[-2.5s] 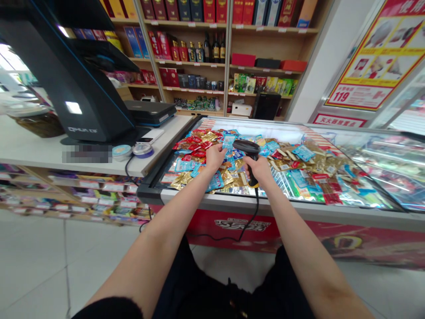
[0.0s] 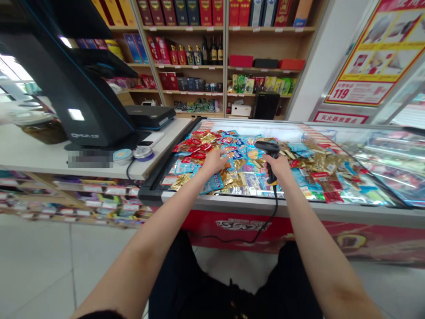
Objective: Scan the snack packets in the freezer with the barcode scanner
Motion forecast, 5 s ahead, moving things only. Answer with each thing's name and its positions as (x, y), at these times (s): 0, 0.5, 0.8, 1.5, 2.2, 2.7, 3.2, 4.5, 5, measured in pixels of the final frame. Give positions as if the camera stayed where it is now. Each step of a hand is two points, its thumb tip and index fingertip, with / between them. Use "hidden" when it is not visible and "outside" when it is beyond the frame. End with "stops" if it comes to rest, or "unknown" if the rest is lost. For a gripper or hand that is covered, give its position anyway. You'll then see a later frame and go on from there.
black handheld barcode scanner: (270, 153) (258, 154) (260, 154) (260, 153) (260, 153) (259, 154) (259, 154) (253, 154) (256, 155)
light blue snack packet: (213, 183) hidden hidden hidden hidden (220, 157) (225, 150) (230, 145) (234, 145)
left hand: (227, 159)/(228, 156) (238, 178)/(235, 167) (234, 157)/(226, 147) (220, 166)/(210, 159) (219, 159)/(219, 165) (220, 160)/(215, 154) (223, 153)/(222, 151) (228, 152)/(228, 155) (229, 152)/(230, 156)
right hand: (261, 157)/(267, 159) (250, 157)/(256, 160) (252, 156)/(258, 161) (253, 156)/(257, 160) (252, 157)/(256, 160) (251, 157)/(256, 160) (250, 158)/(255, 161) (245, 160)/(250, 163) (249, 161)/(254, 166)

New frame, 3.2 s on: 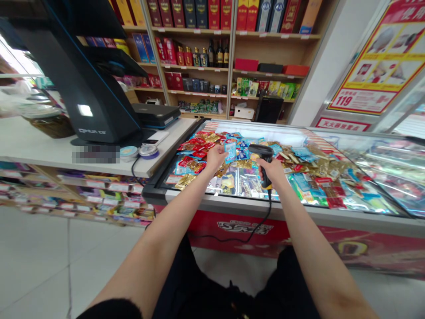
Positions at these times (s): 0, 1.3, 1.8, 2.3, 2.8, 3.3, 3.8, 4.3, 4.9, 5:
black handheld barcode scanner: (264, 157) (258, 157) (261, 158) (269, 157) (275, 157) (319, 153) (327, 160) (282, 157) (267, 159) (267, 158)
light blue snack packet: (230, 152) (236, 147) (239, 147) (244, 146) (249, 148) (294, 138) hidden hidden hidden hidden
left hand: (227, 154)/(226, 152) (232, 154)/(232, 156) (234, 154)/(234, 157) (238, 153)/(239, 157) (243, 153)/(244, 155) (290, 143)/(287, 143) (270, 156)/(274, 154) (223, 155)/(225, 150) (233, 162)/(223, 156) (234, 164)/(227, 157)
right hand: (254, 160)/(260, 164) (250, 162)/(255, 165) (254, 163)/(259, 169) (261, 163)/(266, 170) (267, 163)/(272, 169) (308, 153)/(314, 158) (316, 159)/(321, 164) (273, 158)/(279, 161) (259, 160)/(264, 164) (258, 160)/(264, 164)

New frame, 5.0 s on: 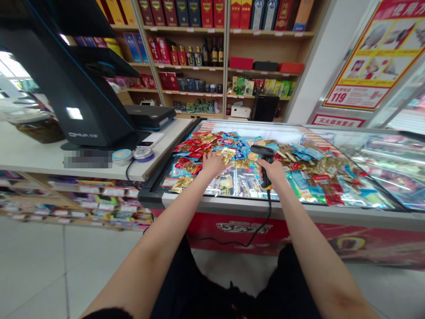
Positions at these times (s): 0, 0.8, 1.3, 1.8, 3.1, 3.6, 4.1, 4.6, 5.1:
black handheld barcode scanner: (264, 158) (265, 158) (265, 158) (262, 159) (266, 159) (270, 160) (273, 161) (289, 159) (322, 159)
gold foil snack packet: (228, 155) (233, 158) (235, 160) (238, 152) (243, 150) (245, 153) (248, 153) (265, 152) (302, 172)
left hand: (232, 164)/(224, 157) (232, 166)/(228, 155) (229, 165)/(230, 162) (231, 157)/(233, 152) (234, 155)/(234, 151) (236, 155)/(236, 151) (239, 155)/(238, 151) (255, 155)/(254, 151) (289, 165)/(288, 158)
right hand: (256, 160)/(262, 163) (257, 160)/(262, 164) (257, 161)/(262, 165) (255, 165)/(261, 166) (259, 167)/(264, 168) (264, 167)/(269, 168) (266, 168)/(272, 170) (280, 163)/(287, 167) (311, 161)/(316, 165)

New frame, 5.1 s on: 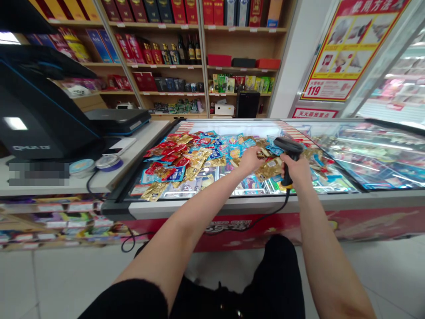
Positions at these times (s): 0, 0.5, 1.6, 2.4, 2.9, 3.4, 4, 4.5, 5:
black handheld barcode scanner: (290, 152) (274, 154) (230, 158) (231, 157) (224, 161) (222, 165) (227, 164) (275, 153) (272, 156)
gold foil snack packet: (269, 167) (265, 181) stops
gold foil snack packet: hidden hidden (205, 159) (195, 153) (199, 156) (202, 153) (206, 152) (240, 141) hidden
left hand: (263, 161)/(263, 153) (228, 156)/(229, 150) (201, 165)/(198, 161) (188, 153)/(185, 153) (196, 157)/(195, 154) (199, 156)/(197, 154) (204, 156)/(201, 154) (239, 144)/(236, 142) unknown
right hand: (279, 156)/(285, 159) (264, 158)/(271, 162) (222, 164)/(229, 166) (223, 164)/(230, 165) (218, 169)/(225, 169) (217, 173)/(222, 173) (222, 172)/(227, 172) (265, 157)/(272, 160) (263, 160)/(270, 162)

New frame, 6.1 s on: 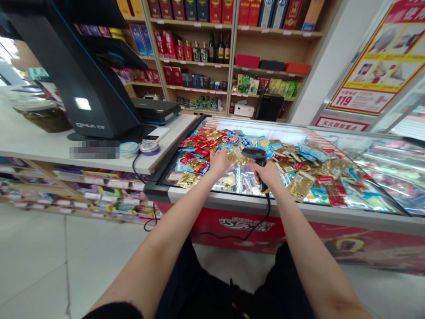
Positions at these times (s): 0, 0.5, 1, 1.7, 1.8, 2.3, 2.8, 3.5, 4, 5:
black handheld barcode scanner: (258, 159) (261, 158) (262, 158) (264, 160) (264, 160) (267, 161) (284, 160) (340, 165) (331, 166) (277, 158)
gold foil snack packet: (236, 157) (236, 152) (237, 151) (239, 152) (240, 153) (244, 152) (259, 149) (314, 165) (312, 169) (309, 172)
left hand: (233, 163)/(230, 153) (232, 156)/(232, 152) (232, 156)/(232, 152) (232, 157)/(233, 153) (232, 156)/(233, 152) (235, 156)/(235, 151) (249, 153)/(247, 149) (299, 165)/(299, 155) (292, 164)/(294, 161) (233, 157)/(231, 155)
right hand: (250, 165)/(256, 166) (254, 166)/(260, 166) (257, 168)/(262, 169) (260, 169)/(264, 172) (260, 169)/(263, 172) (262, 169)/(266, 173) (276, 168)/(281, 168) (329, 168)/(335, 171) (318, 168)/(326, 171) (269, 164)/(274, 166)

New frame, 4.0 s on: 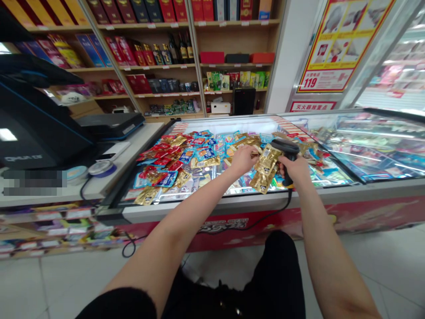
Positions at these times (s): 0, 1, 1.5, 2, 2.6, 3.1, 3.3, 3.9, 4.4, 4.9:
black handheld barcode scanner: (287, 153) (233, 156) (227, 159) (224, 159) (218, 162) (219, 163) (220, 163) (224, 162) (271, 151) (285, 152)
light blue snack packet: hidden hidden (208, 156) (198, 153) (194, 152) (195, 153) (196, 153) (200, 151) (234, 144) (261, 144)
left hand: (256, 158)/(258, 154) (198, 161)/(196, 159) (211, 167)/(208, 161) (195, 154)/(193, 156) (197, 155)/(193, 156) (198, 157)/(193, 157) (200, 156)/(194, 157) (204, 154)/(198, 154) (237, 150)/(231, 147) (255, 146)/(254, 140)
right hand: (277, 158)/(284, 159) (227, 164)/(233, 165) (220, 167)/(227, 168) (217, 167)/(224, 167) (213, 173)/(219, 172) (216, 172)/(220, 174) (216, 172)/(221, 175) (219, 171)/(224, 172) (262, 157)/(269, 161) (276, 157)/(283, 160)

